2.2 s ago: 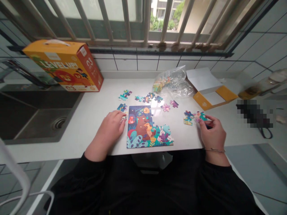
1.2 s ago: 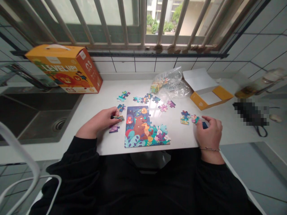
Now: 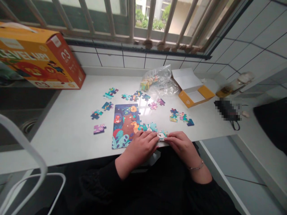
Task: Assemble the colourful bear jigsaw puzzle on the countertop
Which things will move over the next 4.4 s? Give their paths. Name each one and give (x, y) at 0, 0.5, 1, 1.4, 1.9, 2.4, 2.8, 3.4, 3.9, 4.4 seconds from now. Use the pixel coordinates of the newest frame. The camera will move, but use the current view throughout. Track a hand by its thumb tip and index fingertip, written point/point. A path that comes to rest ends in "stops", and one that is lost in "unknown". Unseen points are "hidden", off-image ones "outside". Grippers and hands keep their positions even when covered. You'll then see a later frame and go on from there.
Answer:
partly assembled bear jigsaw puzzle: (131, 127) (131, 127) (131, 127) (131, 127) (131, 127) (131, 127) (131, 127) (122, 126) stops
green and white edge puzzle piece: (162, 137) (164, 136) (164, 136) (164, 136) (164, 136) (164, 136) (164, 136) (154, 132) (152, 133) (152, 134)
yellow and green leafy puzzle piece: (174, 119) (174, 119) (174, 119) (174, 130) (171, 135) (169, 135) (169, 134) (161, 130) (159, 132) (159, 133)
left hand: (157, 145)/(160, 139) (161, 149)/(164, 140) (160, 149)/(164, 140) (159, 147)/(164, 140) (158, 146)/(163, 140) (158, 147)/(164, 139) (159, 147)/(163, 140) (152, 149)/(154, 137) (150, 148)/(151, 139) (151, 148)/(152, 140)
right hand: (168, 141)/(164, 140) (172, 129)/(171, 125) (171, 119)/(175, 116) (176, 134)/(174, 127) (176, 140)/(170, 136) (175, 140)/(167, 137) (169, 145)/(164, 136) (154, 146)/(155, 133) (154, 143)/(153, 135) (156, 143)/(152, 139)

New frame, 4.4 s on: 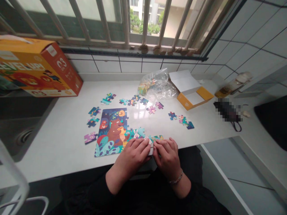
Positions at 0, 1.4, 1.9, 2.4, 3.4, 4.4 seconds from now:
purple edge puzzle piece: (91, 138) hidden (89, 139) (88, 139) (136, 138) (137, 138)
pink puzzle piece: (151, 110) (151, 110) (151, 110) (152, 112) (154, 120) (153, 119)
left hand: (151, 154)/(151, 146) (109, 139)/(110, 133) (91, 142)/(90, 137) (92, 140)/(84, 141) (135, 137)/(134, 137) (109, 104)/(102, 102)
right hand: (156, 149)/(152, 145) (156, 147)/(154, 145) (155, 116)/(151, 110) (153, 115)/(152, 110) (153, 123)/(157, 123) (168, 131)/(167, 132)

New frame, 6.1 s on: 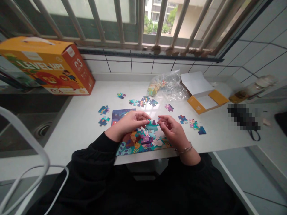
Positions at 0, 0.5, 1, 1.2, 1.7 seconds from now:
teal puzzle piece: (152, 125) (156, 128) (162, 128) (162, 128) (160, 131)
left hand: (151, 123)/(150, 122) (152, 122)/(150, 120) (149, 127)/(148, 128) stops
right hand: (159, 124)/(158, 118) (157, 130)/(156, 122) (164, 125)/(168, 126) (164, 125)/(166, 123) (160, 130)/(156, 128)

